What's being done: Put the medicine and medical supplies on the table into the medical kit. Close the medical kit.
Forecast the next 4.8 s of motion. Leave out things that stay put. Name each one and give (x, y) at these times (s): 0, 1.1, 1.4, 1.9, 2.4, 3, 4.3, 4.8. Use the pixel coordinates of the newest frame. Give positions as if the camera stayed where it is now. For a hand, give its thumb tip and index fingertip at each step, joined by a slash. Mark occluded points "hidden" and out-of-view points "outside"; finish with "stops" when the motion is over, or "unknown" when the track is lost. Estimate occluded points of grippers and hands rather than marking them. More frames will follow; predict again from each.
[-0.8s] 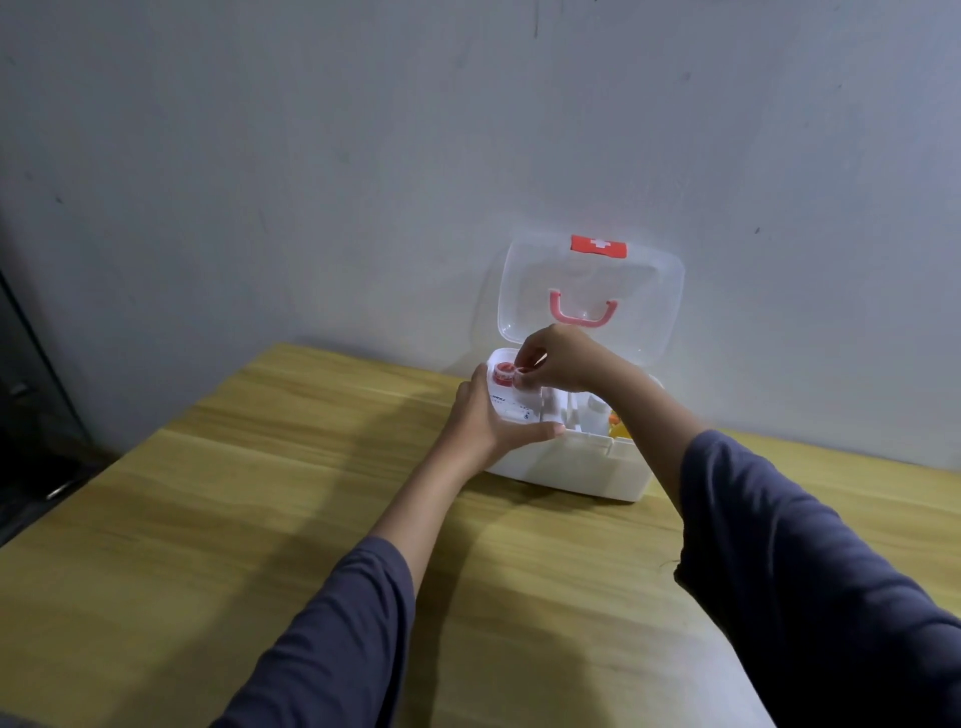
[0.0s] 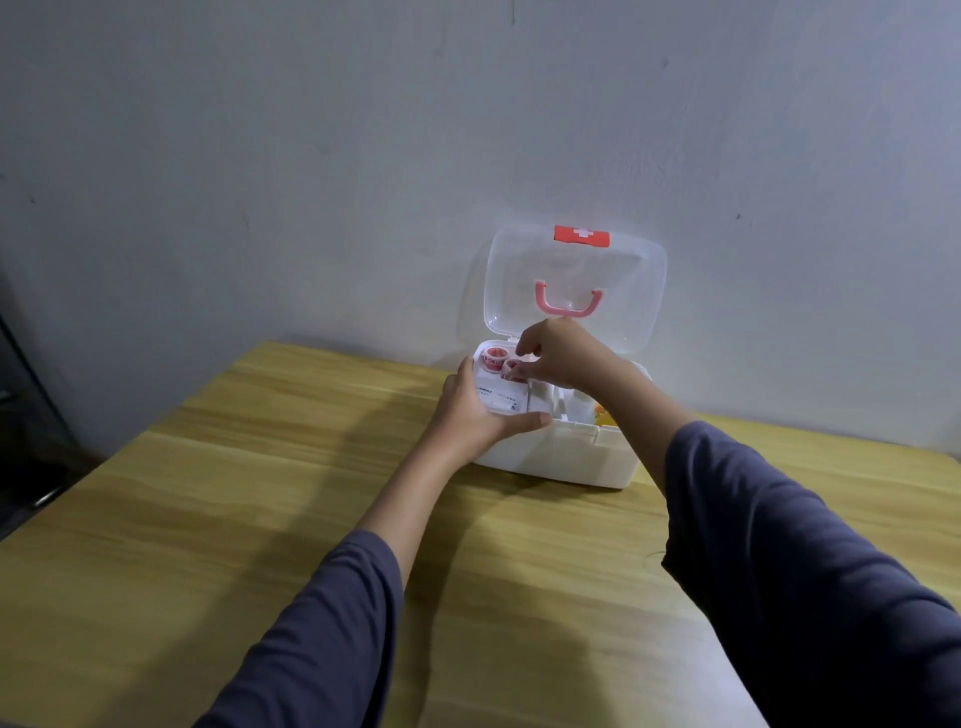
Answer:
translucent medical kit lid with red handle and latch: (575, 290) (575, 290) (574, 290) (576, 290) (562, 320) (564, 328) (568, 376) (601, 370)
left hand: (555, 418)/(494, 363) (553, 420)/(502, 362) (554, 421)/(502, 362) (557, 421)/(503, 359) (543, 421)/(503, 369) (530, 421)/(499, 366) (499, 399)/(467, 357) (541, 394)/(504, 352)
right hand: (511, 368)/(517, 352) (621, 360)/(627, 359) (664, 268)/(671, 266) (673, 257)/(671, 268) (610, 354)/(622, 307) (590, 370)/(620, 313) (576, 432)/(604, 376) (624, 423)/(692, 363)

